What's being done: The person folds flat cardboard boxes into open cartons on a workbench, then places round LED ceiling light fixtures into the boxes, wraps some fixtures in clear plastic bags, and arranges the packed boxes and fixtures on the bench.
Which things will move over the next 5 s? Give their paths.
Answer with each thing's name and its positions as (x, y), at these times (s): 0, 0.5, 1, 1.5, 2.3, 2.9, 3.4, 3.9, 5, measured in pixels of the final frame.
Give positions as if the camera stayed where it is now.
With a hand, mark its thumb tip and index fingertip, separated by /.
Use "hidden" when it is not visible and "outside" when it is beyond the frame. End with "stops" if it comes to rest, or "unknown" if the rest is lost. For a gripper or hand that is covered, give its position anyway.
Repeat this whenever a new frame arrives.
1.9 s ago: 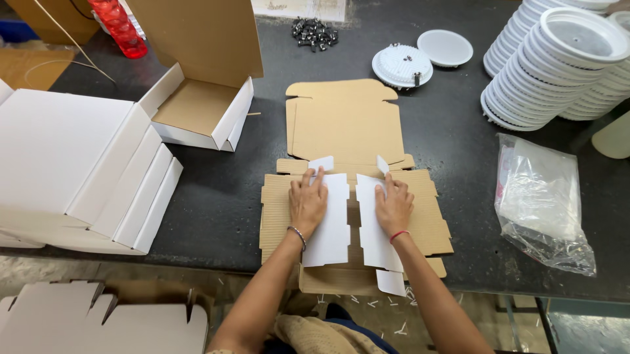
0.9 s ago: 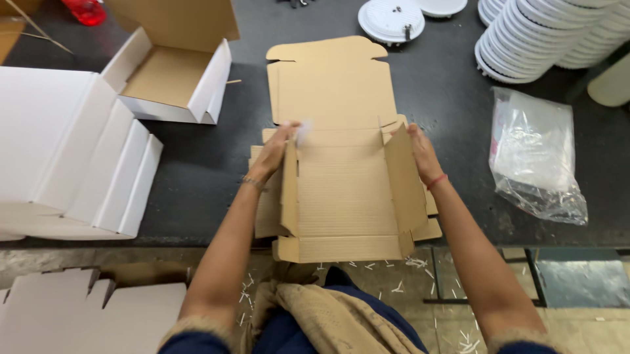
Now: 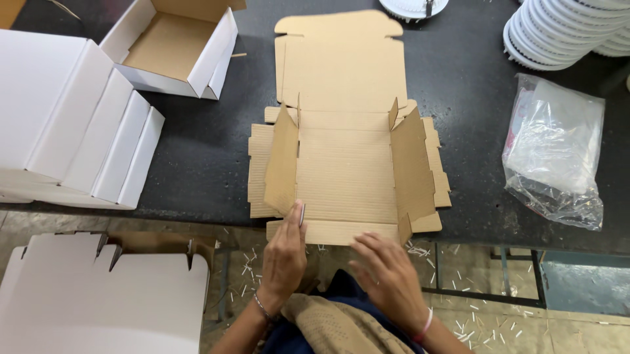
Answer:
white and brown folding cardboard box: (346, 136) (351, 123) (352, 121) (362, 126) (354, 123) (362, 132) (363, 126) (375, 116) (369, 113)
left hand: (305, 225)/(297, 202) (231, 118)/(252, 111) (290, 83)/(316, 94) (309, 104)/(300, 96) (308, 137)/(293, 117) (364, 210)/(351, 180) (370, 195)/(345, 185) (289, 127)/(287, 99) (350, 216)/(336, 195)
right hand: (352, 266)/(354, 240) (365, 211)/(360, 206) (368, 216)/(363, 209) (366, 213)/(362, 202) (332, 209)/(342, 196) (384, 207)/(377, 193) (375, 196)/(377, 196) (377, 176)/(374, 162) (399, 188)/(375, 172)

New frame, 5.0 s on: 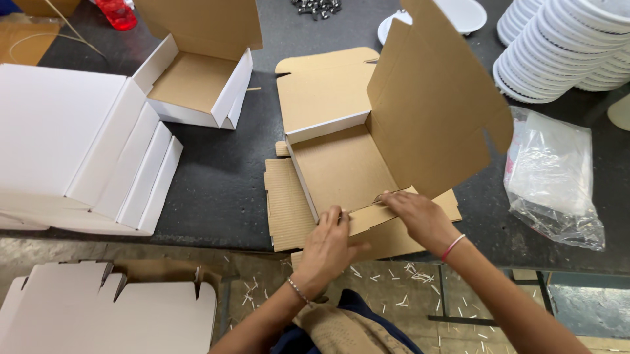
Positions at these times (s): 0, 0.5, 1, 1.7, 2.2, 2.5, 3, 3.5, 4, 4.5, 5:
white and brown folding cardboard box: (379, 143) (376, 141) (377, 143) (345, 92) (201, 50) (188, 53) stops
white and brown folding cardboard box: (320, 108) (320, 108) (320, 108) (320, 108) (320, 108) (352, 167) (357, 167) (359, 167) (369, 173) (369, 165) (379, 167)
left hand: (362, 239)/(347, 219) (340, 204)/(334, 185) (355, 213)/(349, 209) (312, 181)/(313, 179) (234, 84)/(233, 81) (241, 96)/(233, 69) (276, 229)/(263, 212) (270, 206)/(259, 192) (264, 196)/(268, 193) (226, 196)/(219, 189) (284, 236)/(273, 226)
right hand: (407, 211)/(383, 197) (391, 184)/(376, 175) (370, 212)/(372, 199) (358, 211)/(361, 195) (365, 246)/(365, 239) (397, 240)/(398, 233) (437, 208)/(450, 199) (451, 212)/(456, 204) (459, 207)/(458, 197) (463, 204)/(465, 193) (469, 202)/(466, 192)

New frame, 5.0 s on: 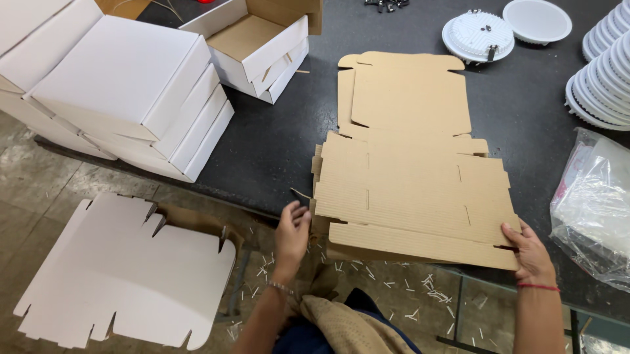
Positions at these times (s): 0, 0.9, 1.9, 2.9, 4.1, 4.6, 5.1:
white and brown folding cardboard box: (413, 162) (397, 157) (397, 152) (395, 152) (390, 158) (390, 154) (389, 149)
left hand: (307, 213)/(298, 202) (295, 215)/(299, 211) (368, 220)/(358, 191) (361, 143)/(356, 125) (283, 151)/(295, 156) (347, 248)/(343, 222) (352, 209)/(348, 197)
right hand: (504, 221)/(503, 211) (474, 222)/(483, 213) (432, 235)/(447, 216) (428, 161)/(450, 149) (504, 209)/(475, 210) (391, 269)/(398, 259) (386, 243)/(378, 228)

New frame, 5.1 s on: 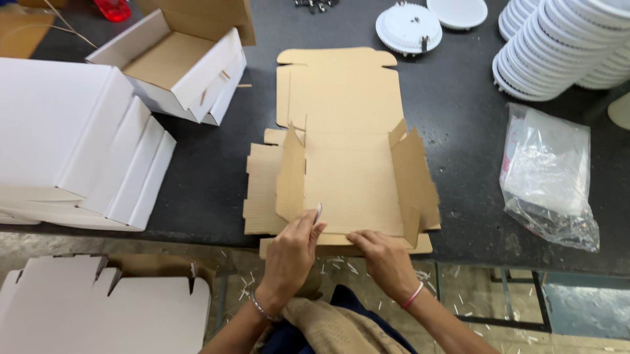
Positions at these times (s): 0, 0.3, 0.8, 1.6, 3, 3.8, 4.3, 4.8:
white and brown folding cardboard box: (346, 152) (351, 149) (349, 172) (355, 165) (360, 153) (362, 143) (369, 139) (378, 154)
left hand: (321, 225)/(314, 212) (247, 133)/(268, 131) (283, 143)/(307, 149) (279, 148)/(292, 152) (315, 157)/(302, 148) (339, 205)/(339, 191) (340, 205)/(336, 193) (305, 132)/(323, 108)
right hand: (361, 247)/(351, 234) (365, 237)/(358, 230) (367, 263)/(364, 247) (394, 190)/(400, 170) (317, 235)/(339, 206) (361, 218)/(364, 212) (347, 216)/(364, 223) (345, 212)/(350, 196)

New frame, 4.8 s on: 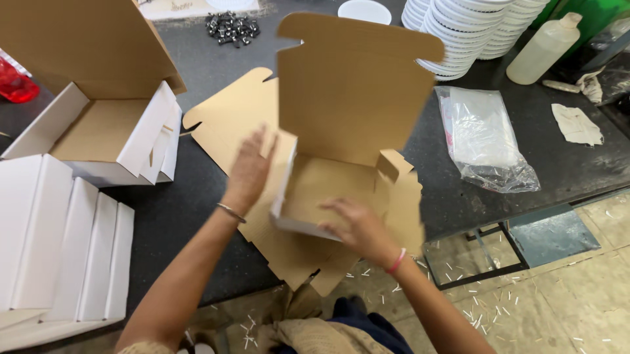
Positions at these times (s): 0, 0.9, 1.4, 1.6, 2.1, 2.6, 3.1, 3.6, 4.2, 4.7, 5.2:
white and brown folding cardboard box: (340, 162) (336, 157) (339, 151) (334, 154) (333, 150) (334, 151) (335, 149) (332, 147) (194, 74) (54, 97) (91, 110)
flat brown cardboard box blank: (261, 177) (261, 177) (261, 177) (261, 177) (261, 177) (261, 177) (261, 177) (261, 177) (261, 177) (308, 174) (304, 179)
left hand: (264, 161)/(274, 134) (298, 236)/(302, 230) (342, 253)/(313, 232) (319, 241)/(318, 234) (308, 220)/(294, 199) (322, 225)/(312, 211) (329, 223)/(316, 224) (319, 223)/(317, 221) (131, 180)/(134, 178) outside (200, 213)/(124, 221)
right hand: (327, 227)/(327, 210) (378, 240)/(365, 232) (382, 223)/(366, 217) (371, 212)/(359, 210) (353, 195)/(339, 182) (351, 210)/(336, 189) (343, 218)/(340, 205) (337, 216)/(341, 203) (335, 241)/(331, 234) (351, 243)/(347, 237) (395, 187)/(404, 172)

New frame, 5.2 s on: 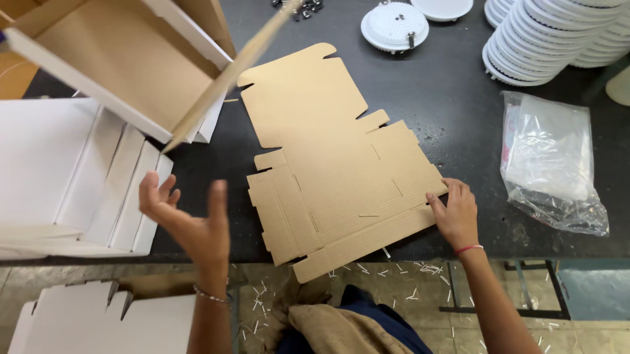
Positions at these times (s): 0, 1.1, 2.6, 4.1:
white and brown folding cardboard box: (202, 39) (202, 39) (202, 39) (236, 37)
white and brown folding cardboard box: (138, 69) (277, 182) (130, 329) (148, 337)
flat brown cardboard box blank: (335, 167) (301, 174) stops
nested open white cardboard boxes: (205, 123) (205, 123) (205, 123) (269, 95)
left hand: (220, 181)/(153, 175) (390, 274)/(382, 254) outside (245, 229)/(243, 222)
right hand: (429, 196)/(444, 181) (402, 166)/(384, 167) (169, 157)/(160, 149) (258, 34)/(257, 31)

